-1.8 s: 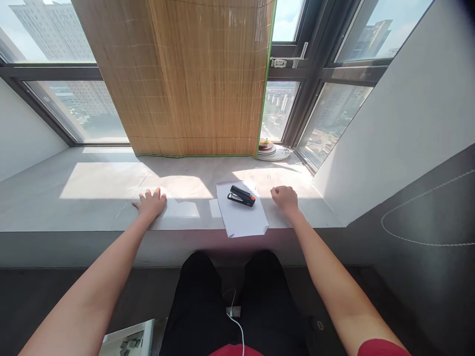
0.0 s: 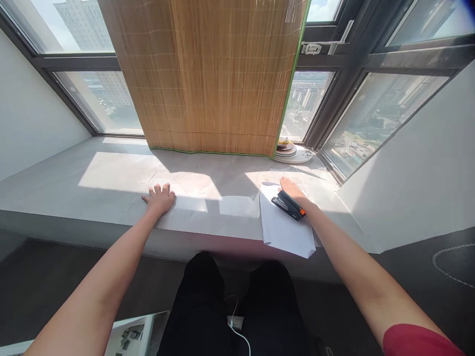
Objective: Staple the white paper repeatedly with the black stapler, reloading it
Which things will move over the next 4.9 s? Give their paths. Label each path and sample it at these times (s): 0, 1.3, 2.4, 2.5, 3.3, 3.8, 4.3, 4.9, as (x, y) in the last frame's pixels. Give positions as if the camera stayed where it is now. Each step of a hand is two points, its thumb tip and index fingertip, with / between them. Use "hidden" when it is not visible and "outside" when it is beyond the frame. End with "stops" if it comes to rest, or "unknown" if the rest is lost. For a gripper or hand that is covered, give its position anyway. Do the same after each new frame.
black stapler: (289, 206) (205, 193) (248, 194) (248, 194) (249, 197) (249, 197) (250, 197) (217, 197)
white paper sheets: (286, 220) (203, 206) (247, 210) stops
left hand: (171, 191)/(167, 186) (171, 191)/(169, 186) (169, 191)/(168, 187) (173, 191)/(172, 187) (234, 208)/(233, 196) (236, 208)/(231, 191) (237, 210)/(231, 192) (188, 189)/(200, 181)
right hand: (276, 189)/(273, 180) (256, 179)/(258, 183) (248, 201)/(251, 196) (246, 202)/(250, 193) (251, 202)/(250, 197) (258, 207)/(259, 195) (258, 204)/(258, 192) (221, 199)/(216, 196)

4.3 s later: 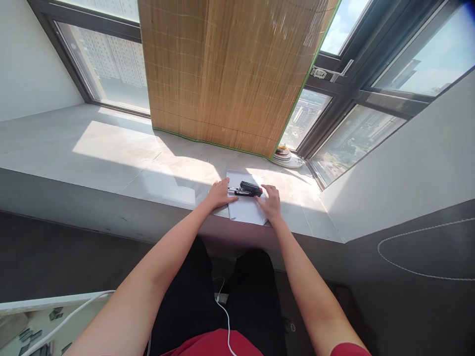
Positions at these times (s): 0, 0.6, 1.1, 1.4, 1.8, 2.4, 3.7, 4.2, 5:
black stapler: (249, 189) (223, 183) (213, 187) (221, 187) (248, 194) (250, 198) stops
small strip of staples: hidden hidden hidden (184, 182) (187, 182) hidden (295, 167) (305, 169) (305, 169)
left hand: (238, 197)/(233, 181) (195, 172)/(207, 166) (195, 173)/(203, 169) (195, 174)/(201, 168) (196, 174)/(202, 168) (197, 174)/(207, 169) (217, 178)/(217, 183) (217, 168)/(216, 178) (220, 175)/(220, 174)
right hand: (257, 195)/(258, 185) (228, 185)/(224, 182) (213, 193)/(203, 191) (230, 191)/(220, 184) (249, 196)/(252, 193) (203, 184)/(198, 186) (275, 175)/(273, 174) (271, 191)/(270, 186) (271, 191)/(270, 187)

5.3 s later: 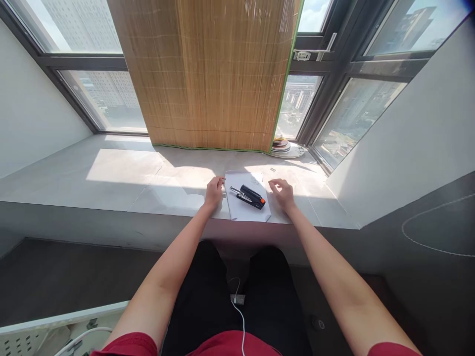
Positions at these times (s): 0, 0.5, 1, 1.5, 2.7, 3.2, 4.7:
left hand: (223, 181)/(226, 181) (230, 186)/(233, 187) (233, 191)/(235, 189) (233, 193)/(236, 192) (236, 193)/(238, 193) (237, 194)/(242, 194) (242, 201)/(238, 198)
right hand: (270, 183)/(266, 184) (252, 200)/(251, 195) (253, 200)/(253, 196) (254, 200)/(253, 194) (255, 198)/(255, 192) (259, 198)/(258, 193) (255, 203)/(252, 196)

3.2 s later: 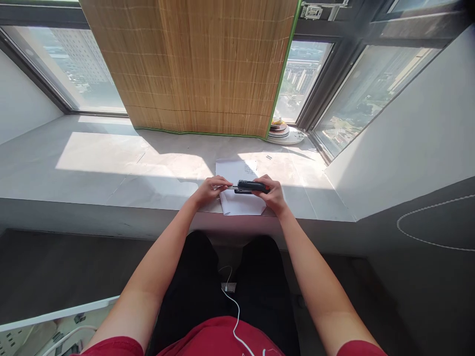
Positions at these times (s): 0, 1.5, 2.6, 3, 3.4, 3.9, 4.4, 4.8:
black stapler: (252, 187) (242, 192) (278, 173) (279, 177) (275, 174) (267, 173) stops
white paper sheets: (240, 189) (240, 189) (241, 191) (244, 191) (248, 196) (250, 199) stops
left hand: (227, 186)/(233, 186) (232, 193)/(228, 189) (236, 160)/(238, 160) (239, 158)/(242, 160) (245, 161)/(247, 162) (259, 187)/(265, 173) (262, 183)/(266, 172) (262, 183)/(266, 172)
right hand: (251, 190)/(250, 184) (247, 195)/(244, 188) (277, 173)/(282, 170) (276, 175)/(283, 172) (273, 176)/(273, 170) (269, 174)/(262, 166) stops

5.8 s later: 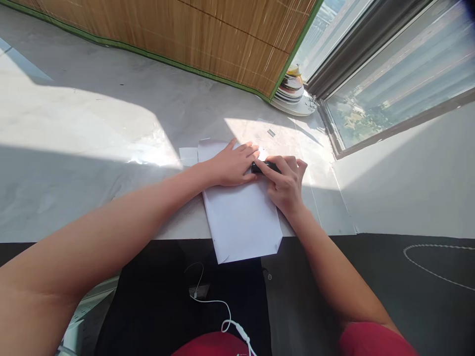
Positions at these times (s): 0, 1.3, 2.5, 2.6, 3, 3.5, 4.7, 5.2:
black stapler: (265, 167) (273, 158) (228, 171) (227, 165) (261, 165) (276, 169) (228, 158) (139, 151)
white paper sheets: (240, 202) (228, 200) (228, 200) (228, 200) (267, 200) (276, 192) (228, 184) (148, 184)
left hand: (260, 176)/(264, 157) (105, 133)/(89, 117) (105, 133)/(94, 128) (105, 134)/(93, 127) (104, 134)/(91, 125) (103, 135)/(91, 128) (105, 138)/(90, 124) (94, 130)/(102, 124)
right hand: (268, 175)/(251, 158) (274, 162)/(278, 155) (263, 171)/(258, 171) (227, 176)/(231, 160) (266, 179)/(267, 172) (313, 172)/(307, 183) (230, 139)/(226, 127) (147, 127)/(144, 109)

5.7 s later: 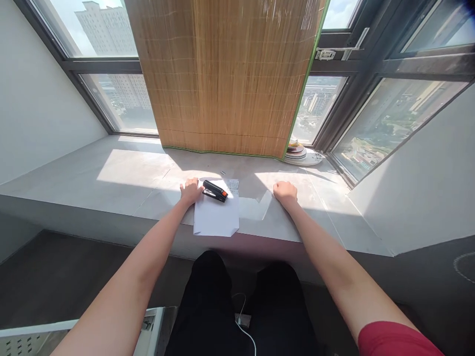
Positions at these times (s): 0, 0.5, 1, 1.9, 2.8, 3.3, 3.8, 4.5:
black stapler: (215, 191) (215, 191) (213, 190) (250, 193) (251, 191) (256, 198) (256, 198) (216, 195)
white paper sheets: (217, 208) (217, 208) (217, 208) (217, 208) (255, 210) stops
left hand: (201, 187)/(200, 182) (201, 186)/(200, 180) (200, 185)/(200, 180) (200, 184)/(202, 179) (240, 202)/(237, 194) (245, 206)/(239, 192) (227, 185)/(235, 188) (195, 184)/(217, 180)
right hand: (276, 185)/(275, 190) (273, 191)/(270, 192) (217, 196)/(213, 186) (289, 200)/(287, 207) (253, 199)/(254, 191) (264, 202)/(265, 194) (260, 202)/(265, 192) (218, 200)/(210, 200)

